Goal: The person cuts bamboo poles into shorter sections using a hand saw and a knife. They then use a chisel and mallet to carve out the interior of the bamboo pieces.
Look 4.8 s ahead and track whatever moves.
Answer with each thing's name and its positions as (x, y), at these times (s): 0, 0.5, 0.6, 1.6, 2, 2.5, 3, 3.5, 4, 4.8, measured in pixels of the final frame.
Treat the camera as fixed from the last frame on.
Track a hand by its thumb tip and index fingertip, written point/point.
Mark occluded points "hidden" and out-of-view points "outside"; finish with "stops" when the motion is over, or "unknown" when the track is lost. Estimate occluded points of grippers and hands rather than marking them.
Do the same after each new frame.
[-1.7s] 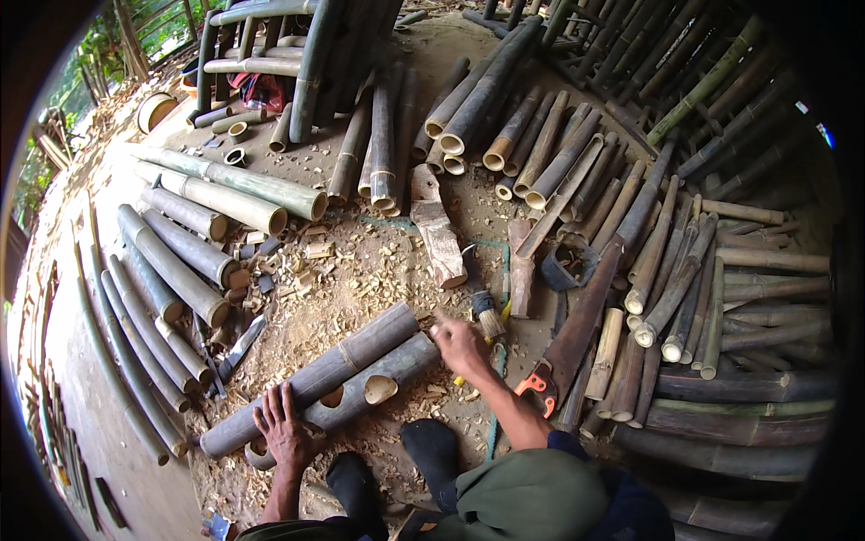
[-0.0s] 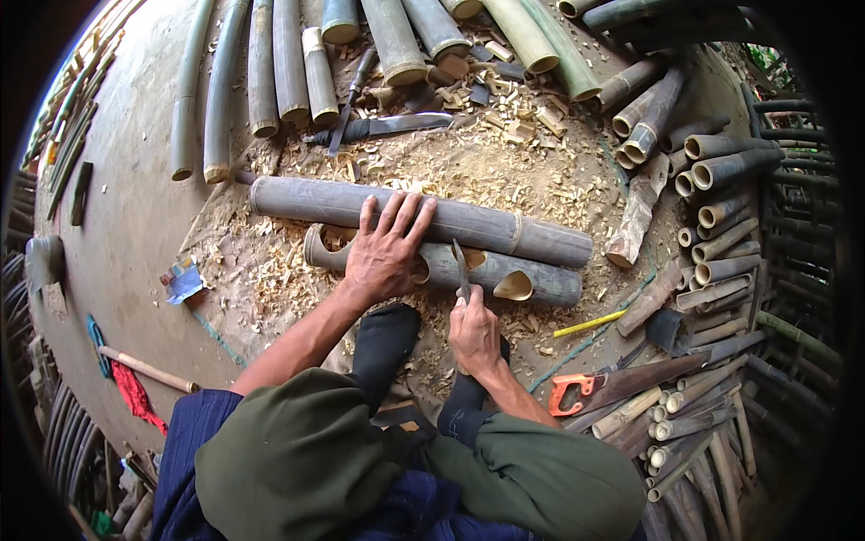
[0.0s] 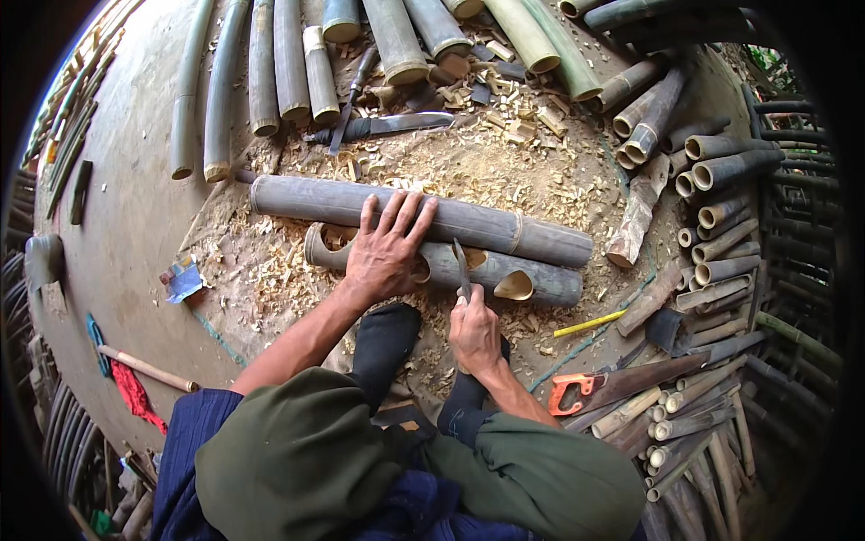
bamboo section with carved holes: (449, 269) (447, 260) (449, 260) (450, 254) (444, 248) (478, 249) (466, 254) (508, 260) (482, 260) (436, 260)
plain grey bamboo section: (422, 218) (422, 212) (425, 213) (426, 208) (379, 198) (407, 200) (398, 202) (415, 200) (414, 200) (425, 214)
curved knife with wrapped wooden handle: (465, 291) (474, 296) (487, 299) (502, 313) (471, 276) (383, 268) (438, 138) (412, 285) (532, 153) (566, 328)
left hand: (415, 271)/(431, 200) (415, 266)/(433, 196) (415, 266)/(433, 196) (417, 264)/(432, 194) (424, 264)/(433, 193) (404, 217)/(433, 187) (436, 249)/(442, 195) (462, 241)/(475, 204) (462, 261)/(478, 207) (270, 205)/(281, 166)
right hand: (459, 303)/(464, 291) (469, 293)/(473, 291) (479, 296)/(482, 290) (500, 287)/(500, 288) (450, 235)/(440, 226) (372, 249)/(383, 238) (428, 97)/(424, 95) (393, 255)/(398, 246) (532, 106)/(526, 110) (559, 309)/(568, 301)

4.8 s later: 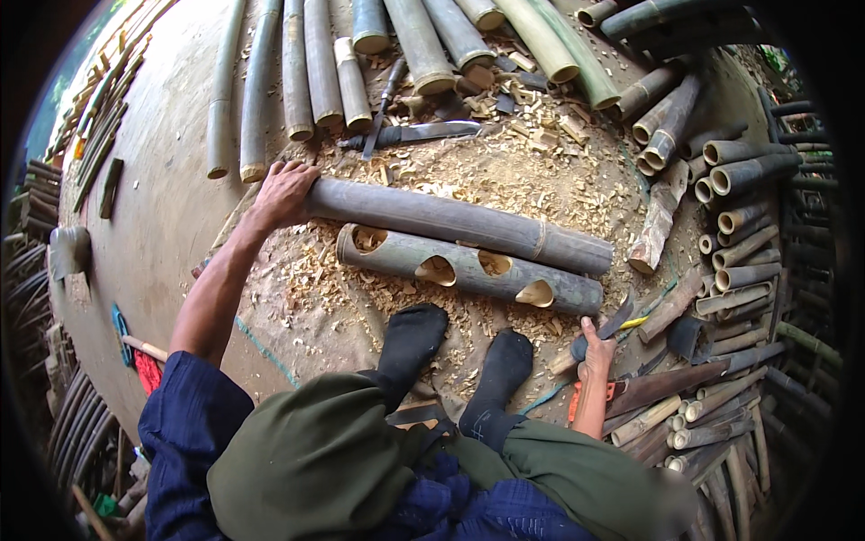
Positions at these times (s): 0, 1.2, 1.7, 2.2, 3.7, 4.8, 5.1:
bamboo section with carved holes: (466, 269) (486, 261) (488, 258) (475, 265) stops
plain grey bamboo section: (457, 223) (481, 230) (481, 226) (450, 220) (446, 221) stops
curved knife with wrapped wooden handle: (591, 339) (588, 307) (596, 289) (486, 307) (487, 303) (450, 293) (453, 289)
left hand: (307, 209)/(319, 172) (380, 275)/(394, 190) (392, 277)/(399, 193) (399, 280)/(408, 193) (400, 280)/(412, 195) stops
right hand: (583, 321)/(593, 313) (577, 275)/(587, 261) (593, 274)/(598, 277) (484, 293)/(483, 278) (482, 294)/(486, 284) (445, 291)/(452, 288) (445, 286)/(454, 281)

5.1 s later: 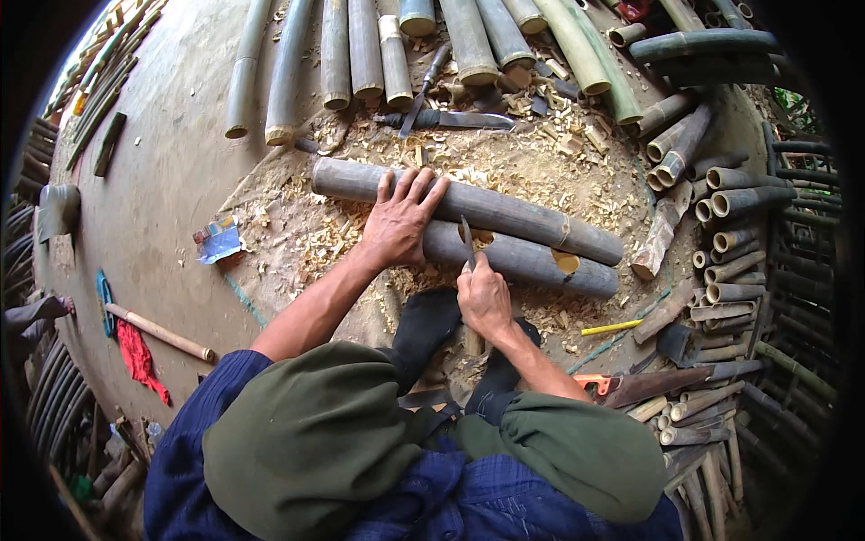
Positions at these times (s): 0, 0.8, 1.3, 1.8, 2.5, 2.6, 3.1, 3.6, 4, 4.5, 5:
bamboo section with carved holes: (495, 254) (518, 262) (522, 283) (700, 181) (699, 171) stops
plain grey bamboo section: (468, 206) (495, 212) (497, 208) (497, 208) (456, 193) (454, 172) (534, 82) (406, 203) (407, 201) (405, 196) (405, 203)
curved knife with wrapped wooden handle: (472, 273) (585, 330) (594, 322) stops
notched wooden block: (662, 231) (662, 231) (662, 231) (657, 231) (650, 230) (659, 249) (574, 242) (537, 235) stops
hand saw with orange handle: (643, 387) (643, 387) (643, 387) (643, 387) (643, 387) (643, 387) (643, 387) (643, 387) (638, 382) (719, 378) (717, 376)
left hand: (422, 260)/(445, 179) (417, 266)/(439, 189) (404, 268)/(425, 221) (500, 279)/(501, 251) (430, 178)/(419, 176) (417, 154)/(415, 144) (461, 163)/(471, 88) (388, 219)/(403, 182) (389, 218)/(402, 183) (390, 217)/(401, 183) (394, 224)/(405, 187)
right hand: (464, 270)/(472, 267) (583, 315)/(603, 315) (574, 325)/(606, 284) (657, 229)/(659, 240) (632, 243)/(655, 249) (636, 247)/(652, 252) (544, 288)/(548, 272) (573, 342)/(586, 339) (553, 388)/(569, 387) (678, 389)/(686, 390) (638, 369)/(644, 375)

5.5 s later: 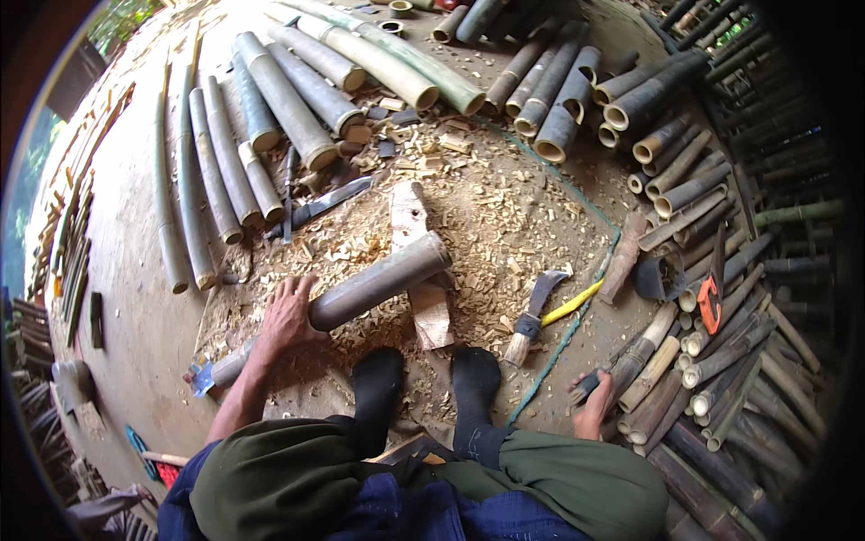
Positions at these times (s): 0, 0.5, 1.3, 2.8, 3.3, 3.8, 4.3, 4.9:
plain grey bamboo section: (331, 308) (374, 299) (378, 299) (386, 295) (377, 294) (376, 296) (381, 294) (320, 285)
notched wooden block: (420, 265) (420, 265) (420, 265) (420, 265) (420, 265) (420, 265) (420, 265) (427, 283)
long straight knife with dark handle: (595, 379) (453, 266) (459, 244) (545, 209) (396, 267) (440, 269) (533, 216) (416, 342)
left hand: (329, 334)/(316, 291) (374, 327)/(354, 304) (377, 320)/(359, 299) (386, 323)/(366, 298) (378, 323)/(366, 299) (377, 323)/(365, 299) (383, 323)/(367, 299) (303, 315)/(315, 278)
right hand: (605, 369)/(597, 371) (493, 291)/(498, 284) (486, 260)/(500, 268) (539, 218)/(542, 236) (463, 278)/(484, 273) (475, 266)/(496, 264) (537, 219)/(545, 241) (437, 355)/(449, 344)

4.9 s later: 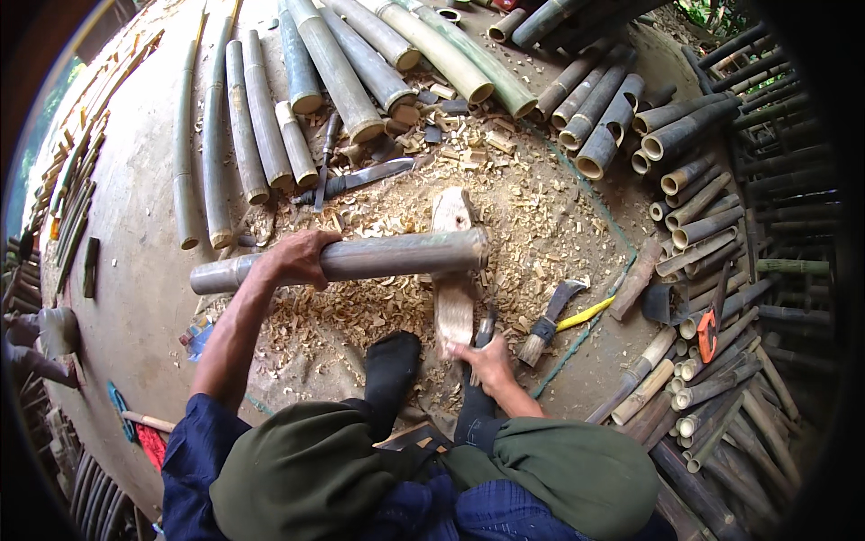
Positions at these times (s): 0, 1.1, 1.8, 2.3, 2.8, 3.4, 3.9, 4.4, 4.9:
plain grey bamboo section: (341, 260) (339, 294) stops
notched wooden block: (453, 273) (447, 300) stops
long straight knife with dark handle: (484, 331) (481, 285) (476, 288) (471, 279) (491, 296) (459, 280) (474, 283) (465, 284) (462, 274)
left hand: (320, 288)/(336, 252) (361, 315)/(360, 284) (358, 313)/(361, 279) (359, 312)/(361, 279) (360, 308)/(362, 278) (357, 306)/(358, 278) stops
right hand: (449, 345)/(460, 336) (488, 341)/(504, 315) (485, 335)/(497, 320) (481, 335)/(493, 318) (483, 337)/(495, 320) (475, 333)/(490, 322) (477, 332)/(491, 316) (480, 325)/(494, 317) (478, 320)/(494, 310)

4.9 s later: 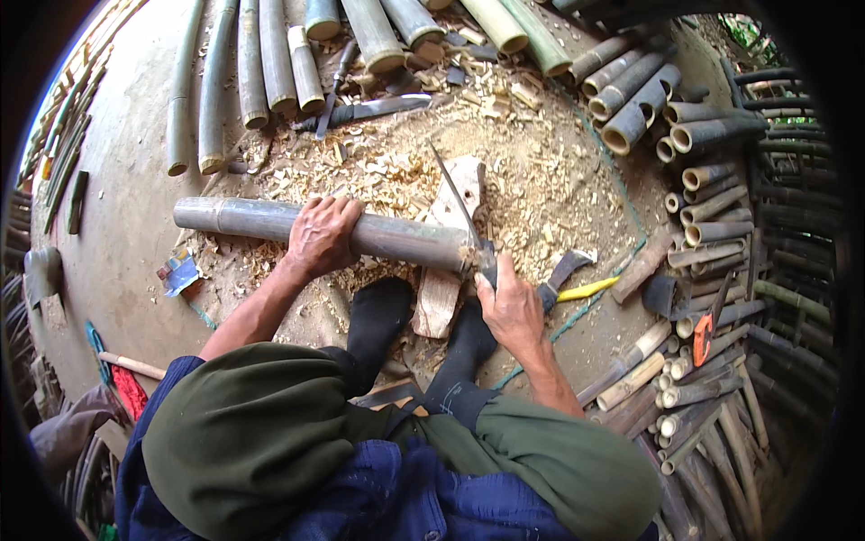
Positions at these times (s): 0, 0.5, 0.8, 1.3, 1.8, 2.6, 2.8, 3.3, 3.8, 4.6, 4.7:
long straight knife with dark handle: (468, 223) (471, 210) (468, 219) (476, 216) (501, 232) (478, 236) (485, 213) (500, 241) (478, 228) (478, 228) (482, 235)
left hand: (349, 239)/(355, 212) (351, 238)/(353, 208) (353, 235)/(354, 206) (348, 231)/(352, 207) (350, 232)/(354, 206) (334, 252)/(339, 220) (332, 252)/(338, 220) (338, 249)/(342, 218) (339, 246)/(341, 218) stops

